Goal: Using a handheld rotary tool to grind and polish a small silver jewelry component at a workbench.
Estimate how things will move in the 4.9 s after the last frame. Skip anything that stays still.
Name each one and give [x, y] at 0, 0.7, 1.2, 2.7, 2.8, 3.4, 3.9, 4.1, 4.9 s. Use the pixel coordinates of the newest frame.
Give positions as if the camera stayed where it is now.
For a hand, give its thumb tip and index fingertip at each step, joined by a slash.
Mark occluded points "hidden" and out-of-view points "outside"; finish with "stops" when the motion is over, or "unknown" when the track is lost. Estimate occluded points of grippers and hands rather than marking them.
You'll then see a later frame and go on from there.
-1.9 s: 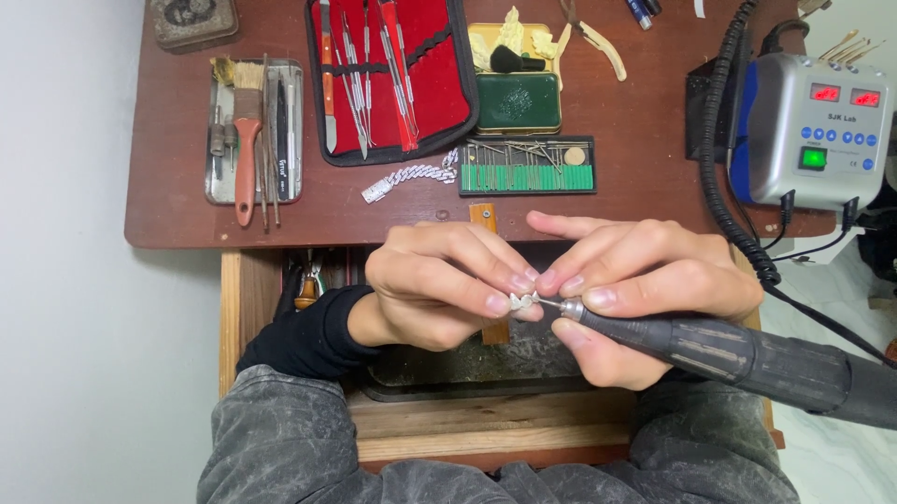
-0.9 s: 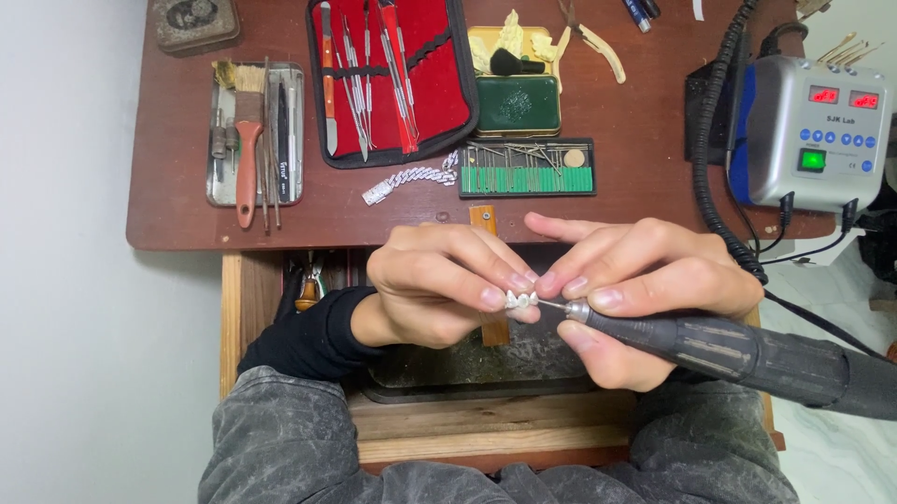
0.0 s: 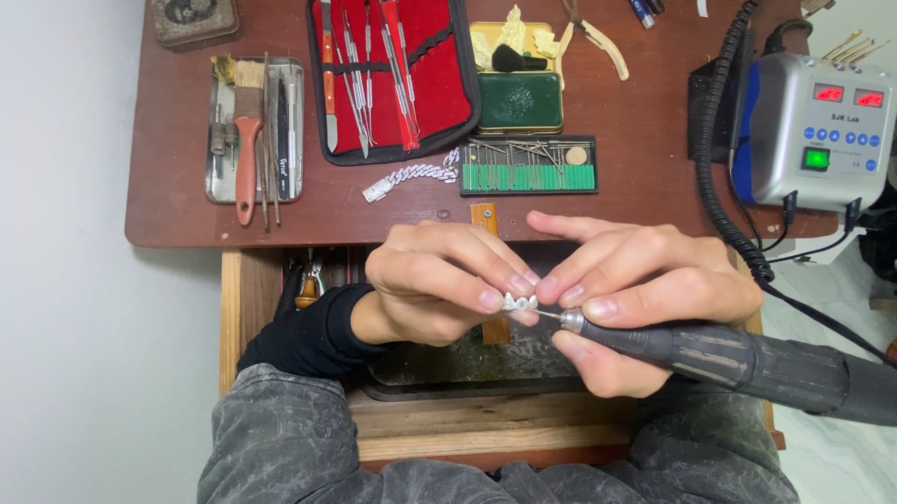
left hand: [506, 309]/[495, 306] [514, 316]/[496, 301] [522, 324]/[497, 290] stops

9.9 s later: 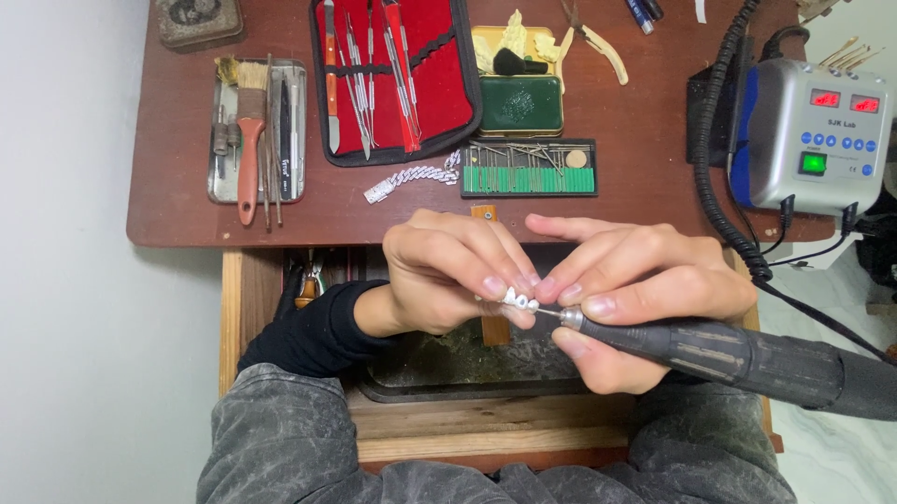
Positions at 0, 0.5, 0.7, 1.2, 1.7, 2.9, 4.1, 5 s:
left hand: [518, 325]/[498, 294] [520, 326]/[499, 292] [518, 329]/[500, 294] [520, 328]/[502, 305] [528, 327]/[501, 308] [539, 313]/[507, 295] [534, 315]/[515, 304] [526, 313]/[514, 306]

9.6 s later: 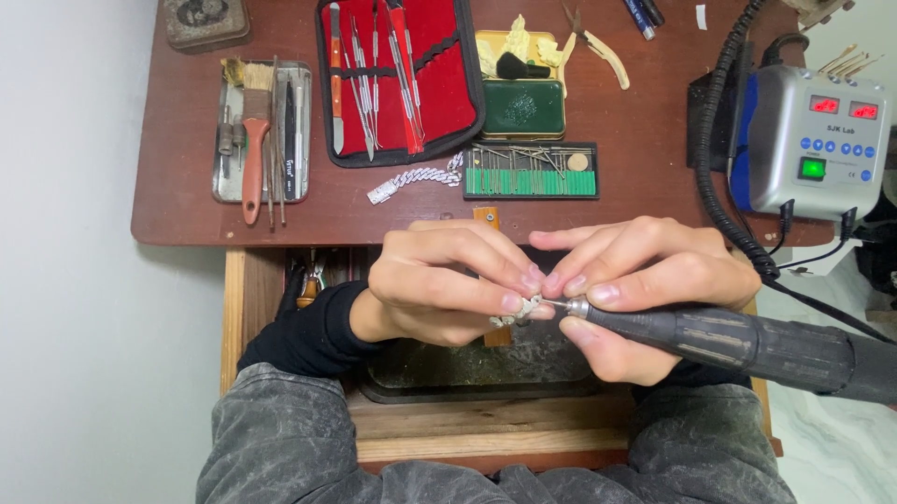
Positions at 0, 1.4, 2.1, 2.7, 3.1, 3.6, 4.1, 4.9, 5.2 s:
left hand: [527, 311]/[523, 306] [524, 324]/[522, 317] [524, 321]/[524, 318] [524, 323]/[521, 318] [526, 320]/[520, 316] [526, 319]/[519, 326] [524, 318]/[524, 326] stops

